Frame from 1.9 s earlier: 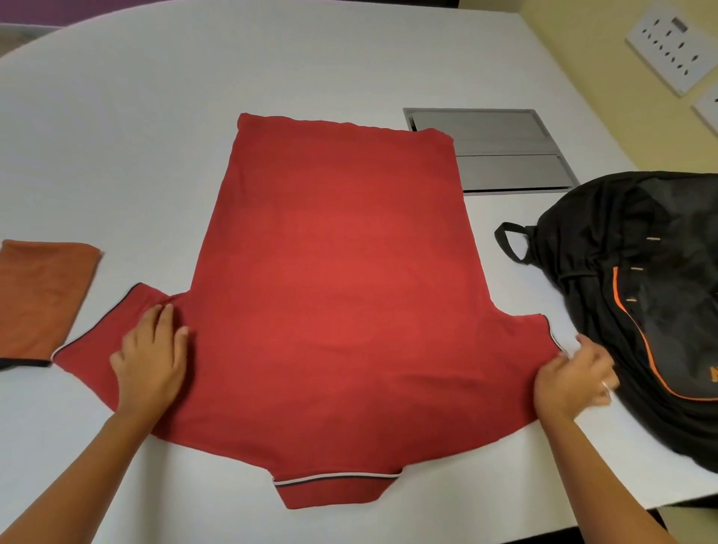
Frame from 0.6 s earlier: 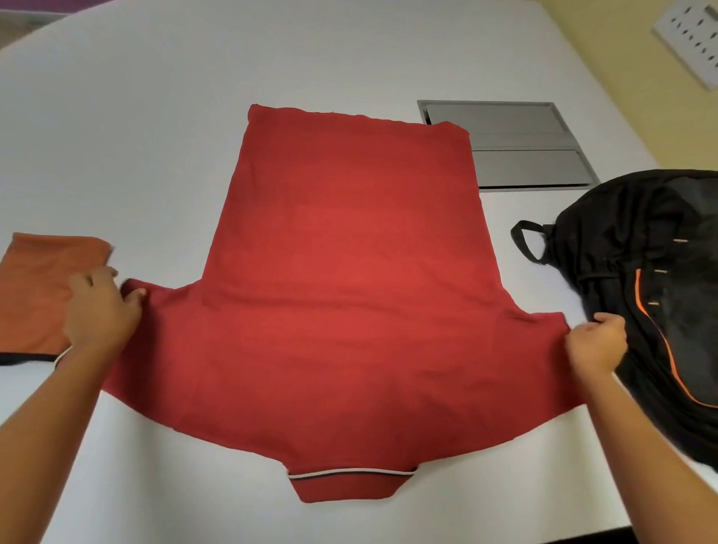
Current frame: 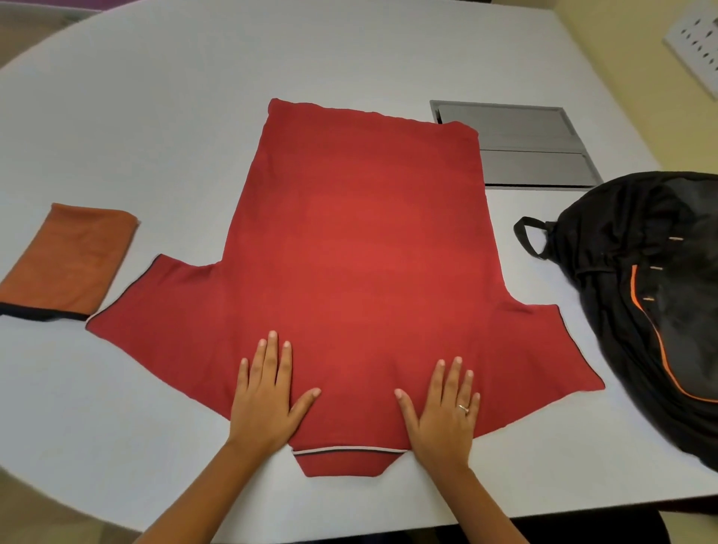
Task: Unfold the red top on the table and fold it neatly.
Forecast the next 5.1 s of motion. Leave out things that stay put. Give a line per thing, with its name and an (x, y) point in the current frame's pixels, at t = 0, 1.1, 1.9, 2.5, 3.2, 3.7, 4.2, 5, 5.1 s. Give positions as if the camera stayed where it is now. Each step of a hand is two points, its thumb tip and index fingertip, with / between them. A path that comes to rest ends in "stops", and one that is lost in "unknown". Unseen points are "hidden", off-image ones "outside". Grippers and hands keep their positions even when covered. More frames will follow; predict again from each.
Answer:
left hand: (314, 386)/(282, 349) (270, 388)/(255, 358) (287, 419)/(307, 406) (292, 407)/(276, 428) (330, 408)/(323, 400) (326, 413)/(320, 403) (324, 414)/(311, 408) (307, 418)/(298, 429) (285, 408)/(282, 432)
right hand: (402, 389)/(442, 370) (441, 390)/(483, 368) (423, 432)/(414, 428) (412, 421)/(429, 417) (402, 404)/(406, 399) (399, 396)/(397, 383) (385, 413)/(388, 401) (389, 426)/(397, 422) (403, 417)/(407, 429)

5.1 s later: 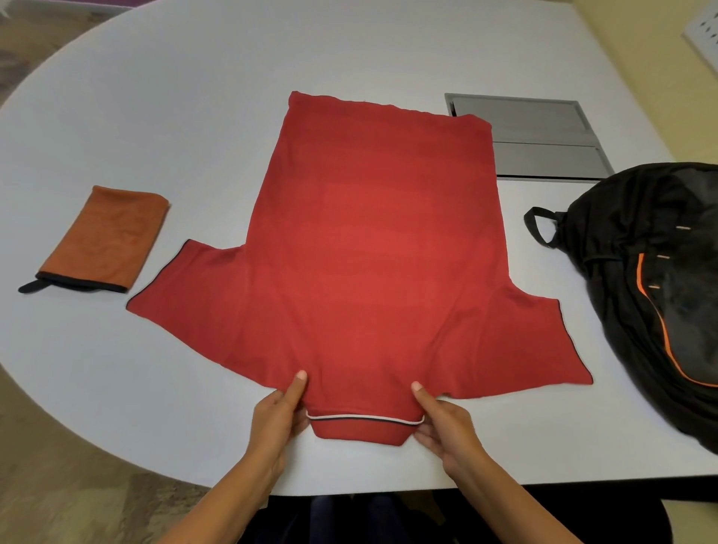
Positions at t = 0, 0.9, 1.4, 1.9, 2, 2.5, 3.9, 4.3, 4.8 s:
left hand: (304, 374)/(300, 396) (206, 350)/(211, 362) (205, 315)/(182, 297) (208, 293)/(185, 277) (207, 293)/(185, 277) (298, 260)/(287, 242) (304, 108)/(296, 115) (306, 90)/(304, 87) (296, 89)/(291, 92)
right hand: (412, 387)/(416, 399) (528, 375)/(552, 392) (550, 346)/(567, 335) (528, 334)/(551, 324) (532, 334)/(555, 326) (421, 260)/(434, 249) (475, 141)/(483, 149) (483, 120)/(486, 113) (497, 121)/(501, 118)

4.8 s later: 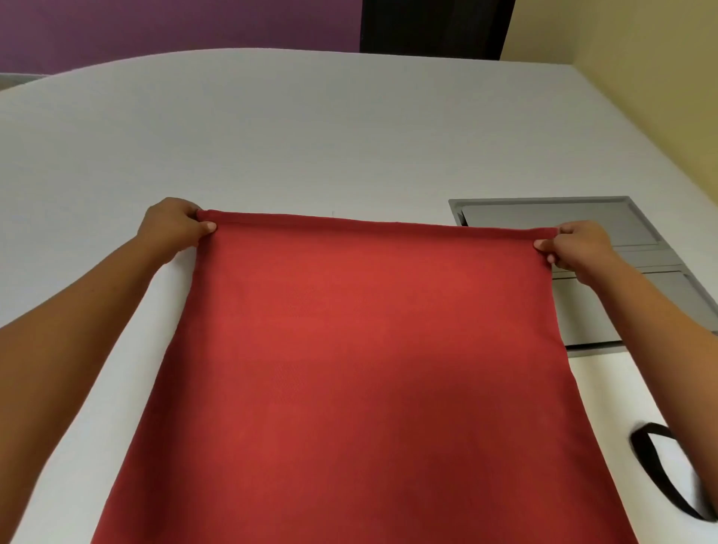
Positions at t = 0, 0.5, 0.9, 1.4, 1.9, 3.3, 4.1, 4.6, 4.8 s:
red polo shirt: (365, 477) (367, 494) (367, 494) (367, 494) (367, 494) (380, 525) outside outside outside
left hand: (213, 222)/(208, 225) (301, 307)/(293, 273) (302, 386)/(289, 347) (295, 471)/(267, 424) outside outside unknown
right hand: (539, 249)/(548, 248) (430, 301)/(435, 275) (391, 374)/(408, 342) (417, 485)/(440, 434) outside outside outside outside outside

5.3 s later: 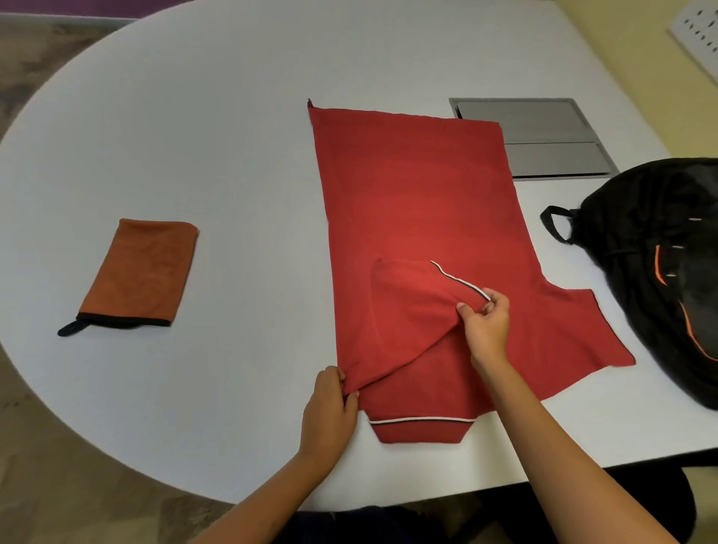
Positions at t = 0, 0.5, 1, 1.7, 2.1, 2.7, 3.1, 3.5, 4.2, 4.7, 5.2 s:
red polo shirt: (438, 267) (440, 270) (440, 274) (436, 266) (428, 237) (421, 214) (423, 211) (433, 226) (437, 233) (437, 249) (442, 254)
left hand: (348, 392)/(348, 384) (345, 411)/(351, 410) (353, 424)/(349, 420) (322, 189)/(318, 185) (341, 136)/(325, 130) (313, 106)/(310, 108) (328, 89)/(326, 85) (390, 95)/(393, 93) (387, 136)/(382, 120) (371, 210)/(360, 197) (371, 243)/(364, 229)
right hand: (459, 307)/(480, 292) (471, 309)/(491, 295) (465, 326)/(483, 310) (378, 224)/(381, 217) (349, 175)/(349, 179) (331, 174)/(339, 162) (351, 159)/(359, 167) (396, 176)/(397, 179) (407, 183)/(406, 189) (396, 217)/(401, 217) (390, 244)/(399, 244)

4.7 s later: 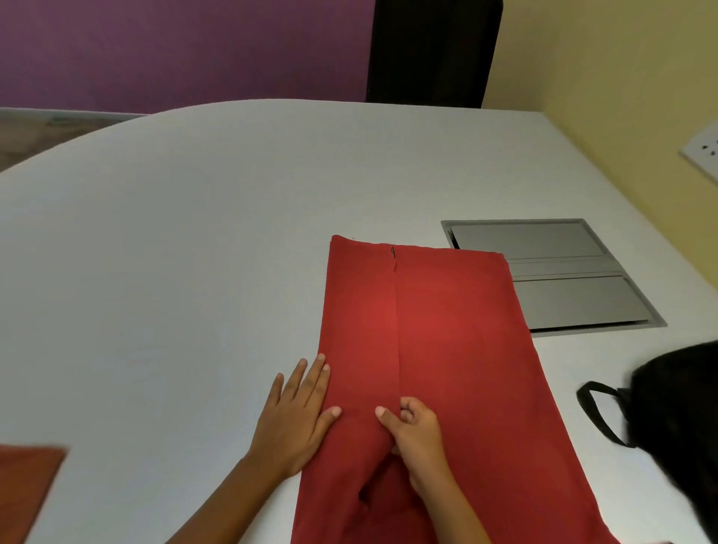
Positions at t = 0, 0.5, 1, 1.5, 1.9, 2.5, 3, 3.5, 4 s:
red polo shirt: (435, 454) (445, 489) (444, 498) (451, 521) outside outside (447, 500) (449, 494) (450, 514)
left hand: (337, 405)/(324, 370) (332, 480)/(325, 434) outside outside outside outside outside outside outside
right hand: (375, 410)/(383, 403) (361, 488)/(377, 475) outside outside outside outside (402, 411)/(409, 434) (399, 389)/(407, 397) outside/(377, 511)

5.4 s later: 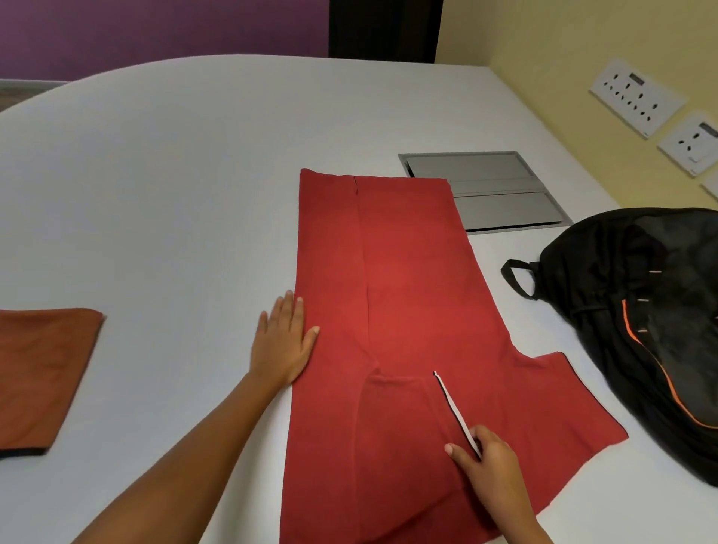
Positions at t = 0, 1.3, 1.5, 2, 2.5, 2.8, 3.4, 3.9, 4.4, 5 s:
red polo shirt: (402, 342) (402, 353) (403, 355) (403, 355) (404, 368) (408, 375) (415, 352) (433, 357) (387, 362) (374, 368)
left hand: (312, 325)/(294, 298) (296, 523)/(285, 473) (295, 532)/(285, 478) outside/(288, 499) outside (339, 455)/(334, 449) (408, 453)/(398, 413) (418, 435)/(405, 402) (378, 413)/(370, 399) (314, 425)/(303, 413)
right hand: (444, 453)/(463, 451) (388, 514)/(384, 464) (379, 525)/(393, 463) outside/(405, 497) outside/(423, 491) (506, 497)/(546, 484) (592, 429)/(587, 438) (537, 416)/(519, 438) (472, 524)/(481, 473) (487, 534)/(489, 494)

